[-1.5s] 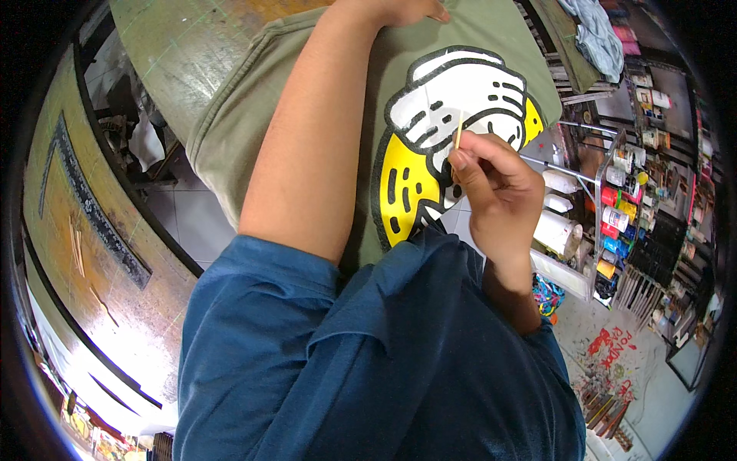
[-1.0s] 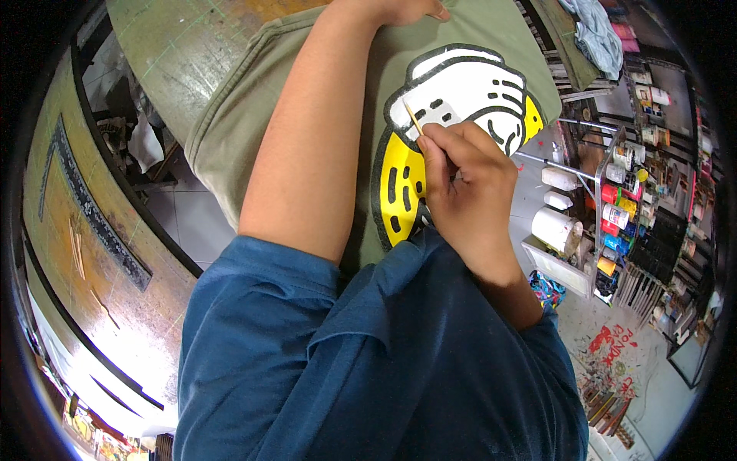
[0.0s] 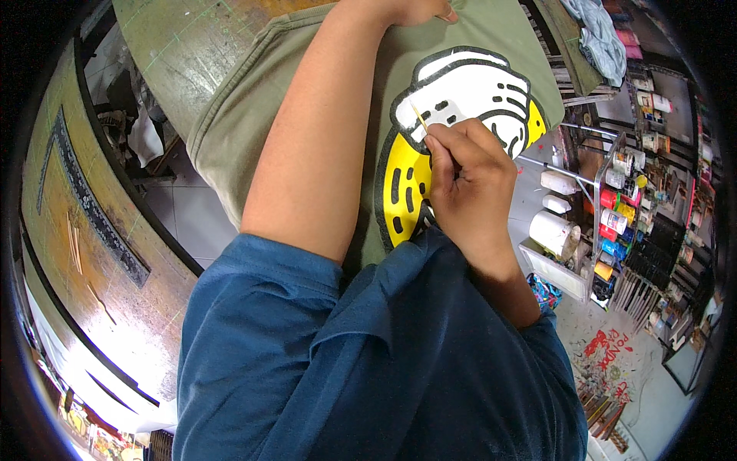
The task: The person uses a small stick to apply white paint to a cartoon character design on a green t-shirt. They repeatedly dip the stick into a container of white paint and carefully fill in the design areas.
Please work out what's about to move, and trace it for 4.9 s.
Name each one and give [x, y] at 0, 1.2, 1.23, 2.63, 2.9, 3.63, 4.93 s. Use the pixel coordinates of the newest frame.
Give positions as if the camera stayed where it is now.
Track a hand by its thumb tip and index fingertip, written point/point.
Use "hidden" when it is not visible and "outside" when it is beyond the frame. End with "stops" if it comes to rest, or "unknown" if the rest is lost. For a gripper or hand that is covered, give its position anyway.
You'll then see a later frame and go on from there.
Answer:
small wooden stick: [419, 118] [413, 127] [412, 126] [450, 108] [414, 113] [417, 120] [473, 129]
right hand: [435, 139]/[430, 129] [435, 142]/[426, 134] [436, 141]/[426, 134] [462, 124]/[458, 114] [445, 135]/[432, 121] [456, 136]/[437, 122] [484, 146]/[482, 135]

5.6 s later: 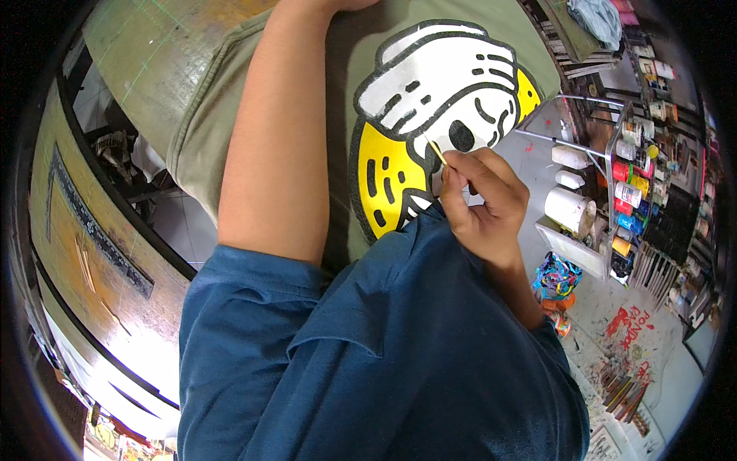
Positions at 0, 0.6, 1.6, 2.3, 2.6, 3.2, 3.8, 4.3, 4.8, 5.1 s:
small wooden stick: [436, 151] [462, 131] [460, 126] [457, 131] [456, 131] [460, 131] [459, 131] [452, 137] [450, 145] [450, 146]
right hand: [444, 173]/[446, 153] [468, 153]/[471, 132] [467, 149]/[471, 134] [465, 148]/[464, 133] [465, 151]/[463, 135] [469, 150]/[463, 131] [468, 151]/[463, 134] [462, 160]/[458, 142] stops

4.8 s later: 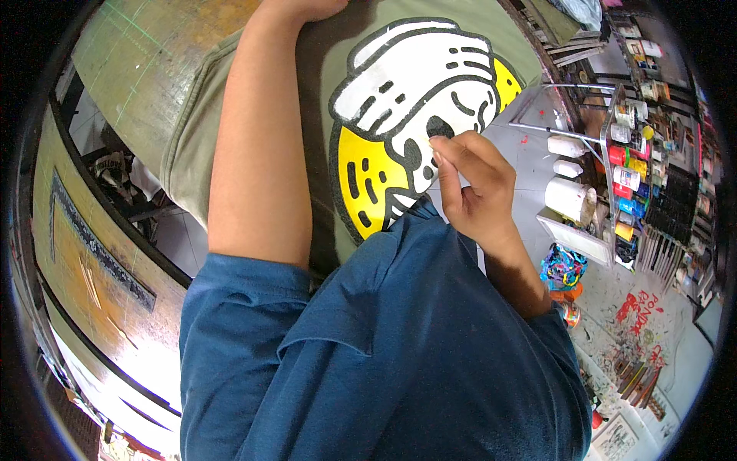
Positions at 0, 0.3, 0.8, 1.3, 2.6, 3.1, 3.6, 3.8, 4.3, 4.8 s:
small wooden stick: [431, 142] [432, 143] [434, 141] [440, 127] [370, 130] [373, 130] [380, 117] [379, 120] [392, 127] [390, 130]
right hand: [442, 152]/[432, 136] [443, 153]/[433, 138] [448, 148]/[438, 135] [454, 142]/[442, 127] [386, 147]/[387, 138] [392, 148]/[392, 139] [397, 135]/[399, 123] [400, 130]/[395, 123] [404, 143]/[406, 134] [404, 149]/[407, 139]

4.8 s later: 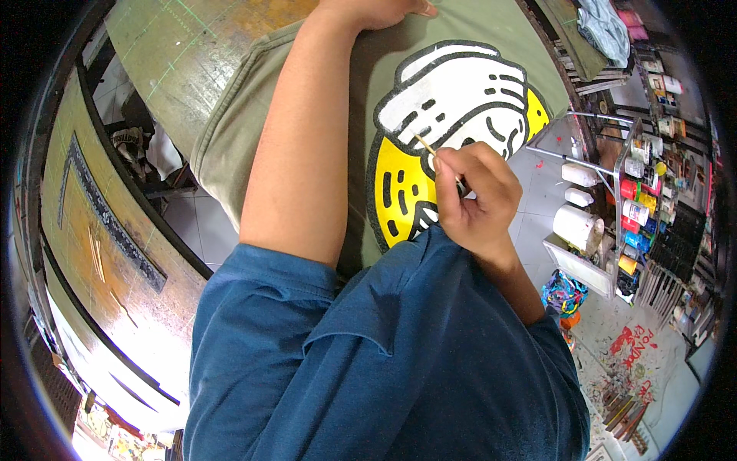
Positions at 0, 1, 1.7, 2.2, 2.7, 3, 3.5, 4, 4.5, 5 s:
small wooden stick: [426, 145] [521, 155] [518, 36] [489, 38] [506, 36] [543, 39] [545, 250] [550, 332] [585, 316] [616, 307]
left hand: [424, 11]/outside [423, 17]/[407, 1] outside outside [297, 332]/[287, 343] [328, 291]/[313, 301] [485, 239]/[485, 237] [435, 192]/[429, 181] [564, 217]/[559, 217] [548, 244]/[542, 247]
right hand: [436, 166]/[441, 156] [516, 165]/[520, 159] [523, 57]/[521, 38] [502, 63]/[491, 46] [520, 63]/[512, 47] [548, 71]/[547, 52] [543, 265]/[545, 253] [547, 333]/[547, 330] [583, 318]/[582, 316] [616, 309]/[613, 307]

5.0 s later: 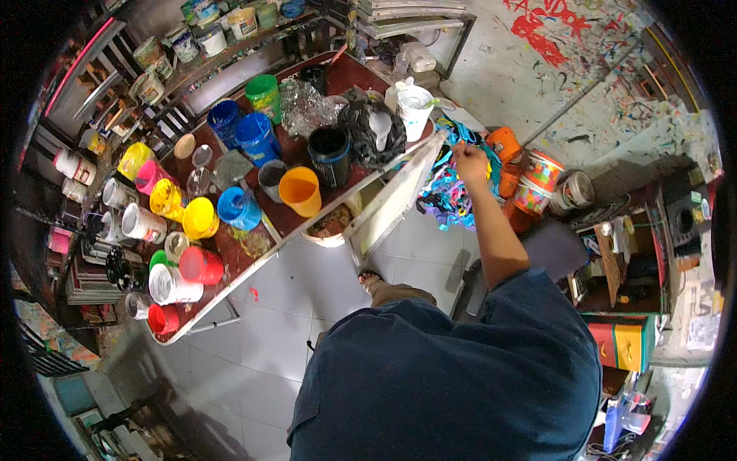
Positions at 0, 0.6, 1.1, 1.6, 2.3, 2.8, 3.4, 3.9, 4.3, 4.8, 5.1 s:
small wooden stick: [447, 144] [431, 102] [436, 114] [428, 122] [431, 128] [434, 116] [422, 122] [401, 130] [376, 141] [328, 165] [196, 383]
left hand: [289, 409]/[295, 413] [309, 391]/[315, 396] [313, 377]/[319, 382] [316, 376]/[322, 381] [321, 375]/[326, 380] [322, 374]/[328, 380] [324, 376]/[330, 382] [324, 377]/[330, 382] [321, 378]/[327, 383] [340, 402]/[347, 404] [380, 429]/[388, 427]
right hand: [449, 147]/[447, 154] [443, 104]/[438, 103] [447, 116]/[442, 114] [438, 124]/[435, 121] [439, 131]/[437, 128] [442, 118]/[440, 116] [425, 125]/[424, 123] [412, 123]/[412, 122] [410, 124]/[407, 125] [340, 173]/[329, 181] [208, 385]/[205, 384]

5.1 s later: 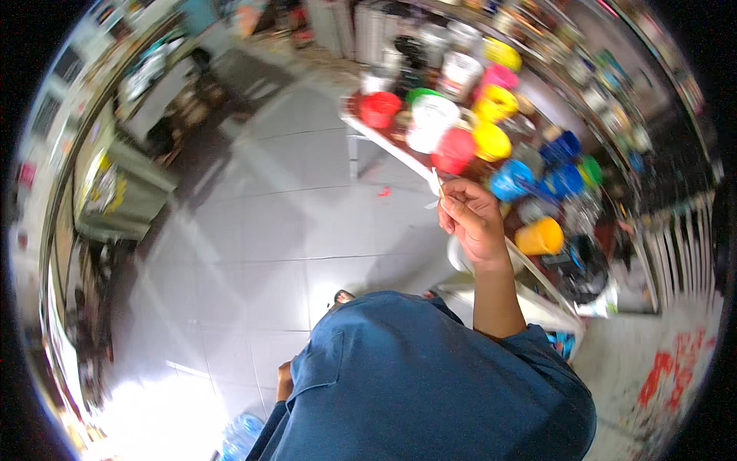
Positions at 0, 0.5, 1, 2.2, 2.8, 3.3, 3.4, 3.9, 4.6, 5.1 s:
small wooden stick: [439, 184] [207, 178] [130, 152] [112, 136] [116, 127] [113, 133] [112, 134] [95, 161] [98, 169] [101, 165]
left hand: [296, 352]/[297, 359] [276, 370]/[283, 376] [179, 312]/[186, 317] [98, 147]/[99, 149] [103, 153]/[103, 148] stops
right hand: [447, 202]/[439, 196] [209, 183]/[208, 187] [131, 156]/[130, 158] [112, 141]/[112, 139] [116, 135]/[117, 130] [113, 137]/[114, 134] [113, 138]/[112, 135] [97, 161]/[93, 160] stops

